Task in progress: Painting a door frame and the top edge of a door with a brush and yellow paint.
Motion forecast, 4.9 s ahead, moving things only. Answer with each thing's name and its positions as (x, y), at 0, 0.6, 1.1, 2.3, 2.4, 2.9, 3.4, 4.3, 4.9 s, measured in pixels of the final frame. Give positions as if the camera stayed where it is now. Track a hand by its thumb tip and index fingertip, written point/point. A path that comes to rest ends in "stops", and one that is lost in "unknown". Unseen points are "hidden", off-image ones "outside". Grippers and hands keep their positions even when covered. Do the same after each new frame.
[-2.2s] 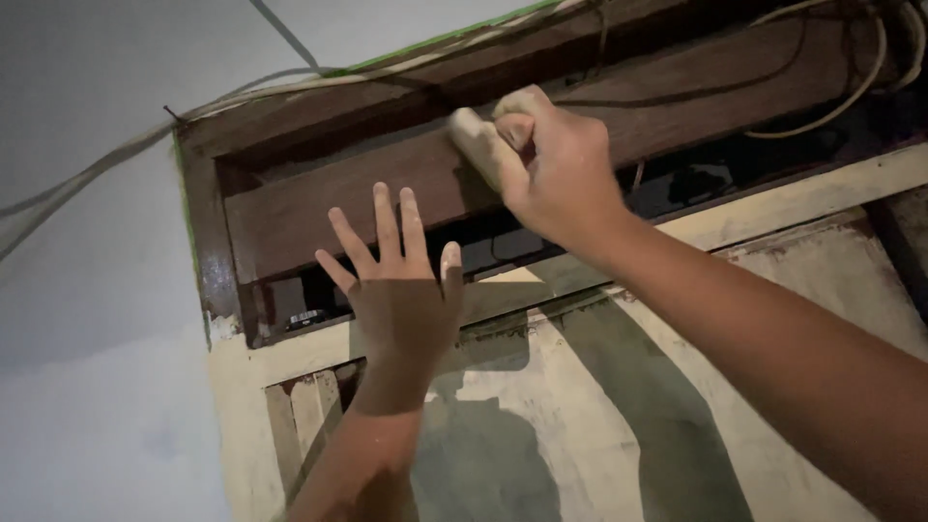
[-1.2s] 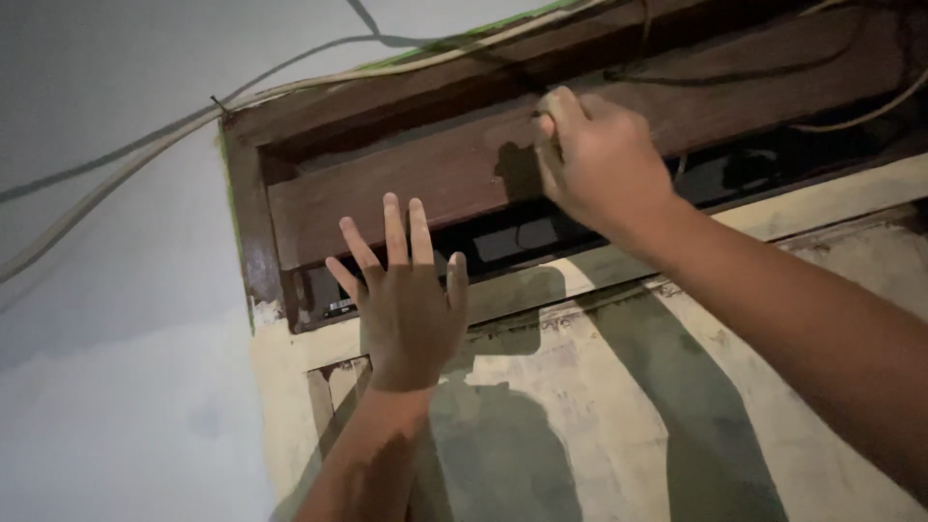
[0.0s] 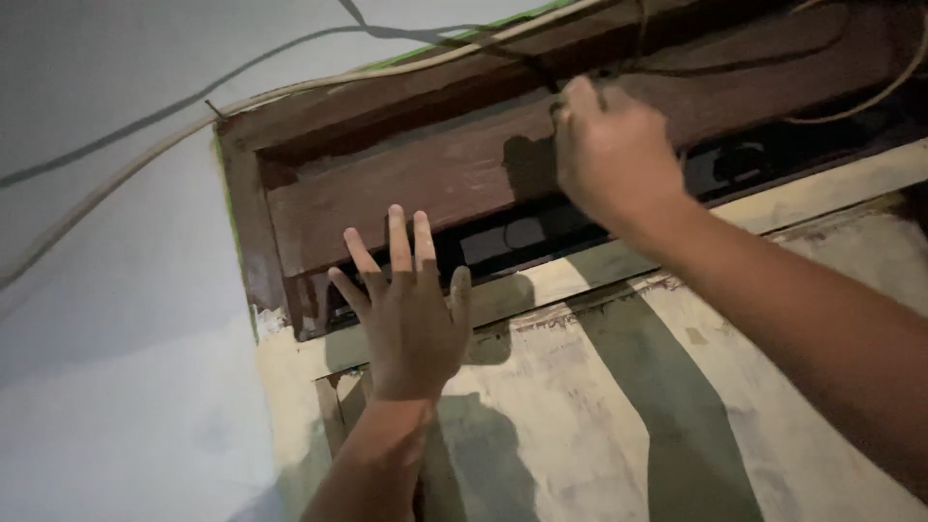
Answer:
paintbrush with orange handle: (566, 109) (537, 134) (601, 107) (529, 125) (566, 111) (442, 135) (324, 179) (530, 124) (396, 151)
left hand: (464, 272)/(420, 217) (459, 279)/(410, 218) (464, 266)/(414, 205) (439, 284)/(393, 226) (442, 284)/(395, 226) (422, 285)/(366, 233) (365, 305)/(311, 250) (397, 323)/(347, 249) (383, 313)/(327, 255)
right hand: (567, 108)/(577, 105) (556, 86)/(573, 97) (587, 62)/(618, 70) (534, 73)/(563, 65) (558, 65)/(585, 64) (425, 135)/(443, 131) (342, 140)/(356, 147) (536, 78)/(563, 79) (396, 141)/(414, 133)

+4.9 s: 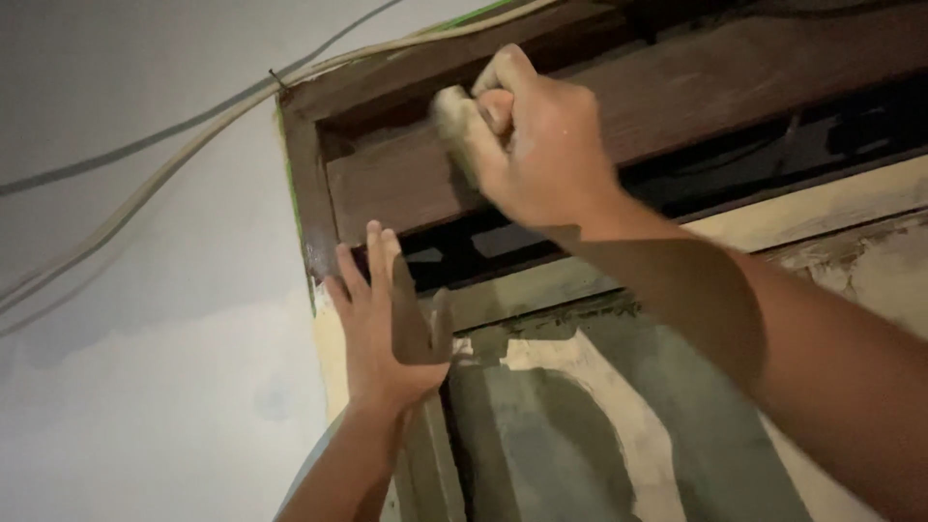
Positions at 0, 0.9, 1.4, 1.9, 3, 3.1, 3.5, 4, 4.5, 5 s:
paintbrush with orange handle: (467, 122) (719, 57) (608, 116) (760, 61) (816, 27) (835, 23) outside outside outside outside
left hand: (444, 297)/(389, 235) (495, 291)/(444, 232) (569, 236)/(521, 166) (680, 209)/(639, 130) (702, 178)/(654, 105) (704, 176)/(656, 103) (700, 188)/(651, 118) (751, 163)/(697, 97) (806, 120)/(726, 77) (872, 145)/(802, 88)
right hand: (467, 111)/(487, 101) (725, 33)/(746, 39) (606, 138)/(609, 107) (814, 13)/(835, 23) outside outside outside outside outside outside

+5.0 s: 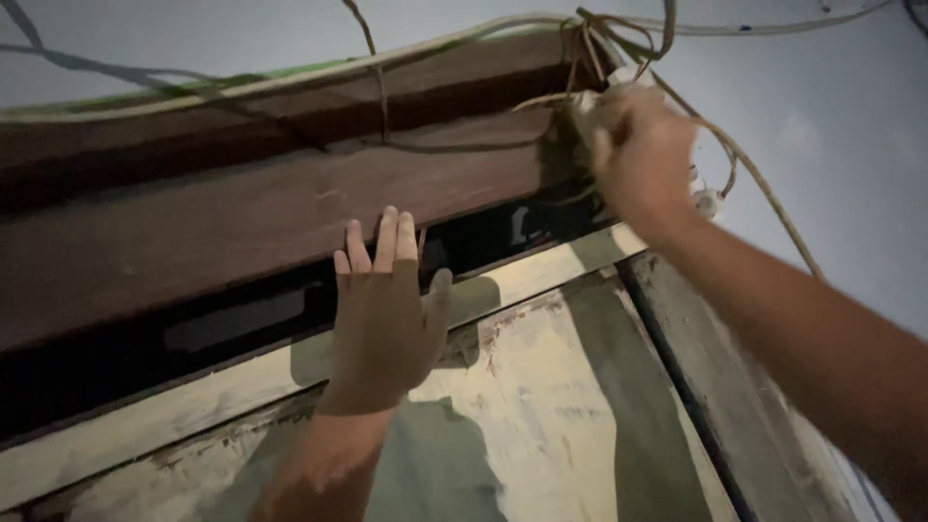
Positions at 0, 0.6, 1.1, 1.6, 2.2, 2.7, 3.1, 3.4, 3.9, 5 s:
paintbrush with orange handle: (597, 119) (480, 175) (602, 124) (564, 138) (501, 183) (604, 119) (568, 126) (525, 137) (380, 185) (305, 211)
left hand: (442, 276)/(398, 220) (447, 269)/(400, 211) (467, 268)/(420, 210) (462, 275)/(425, 208) (457, 265)/(411, 195) (438, 279)/(390, 210) (406, 295)/(353, 227) (380, 296)/(326, 229) (339, 301)/(275, 228) (197, 353)/(121, 289)
right hand: (602, 128)/(602, 113) (496, 169)/(510, 153) (610, 132)/(619, 120) (558, 166)/(557, 151) (519, 177)/(523, 164) (610, 118)/(623, 105) (571, 156)/(559, 141) (524, 160)/(523, 146) (402, 218)/(390, 195) (320, 202)/(329, 187)

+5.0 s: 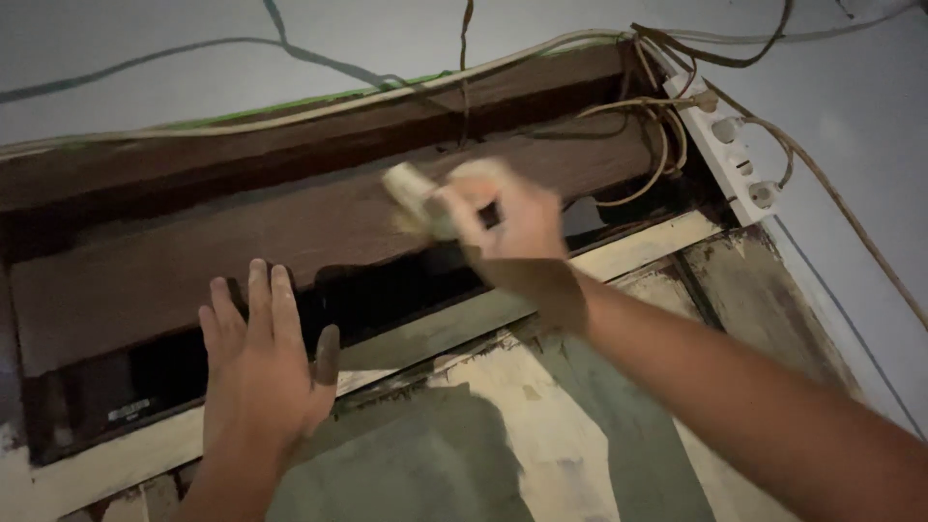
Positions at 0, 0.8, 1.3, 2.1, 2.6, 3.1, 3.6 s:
paintbrush with orange handle: (435, 200) (455, 198) (368, 250) (414, 357) (516, 521) outside outside
left hand: (333, 325)/(269, 271) (279, 362)/(215, 301) (210, 426)/(137, 354) outside/(195, 458) outside outside outside
right hand: (449, 192)/(455, 180) (465, 229)/(463, 209) (392, 299)/(356, 270) (474, 430)/(432, 393) outside outside outside

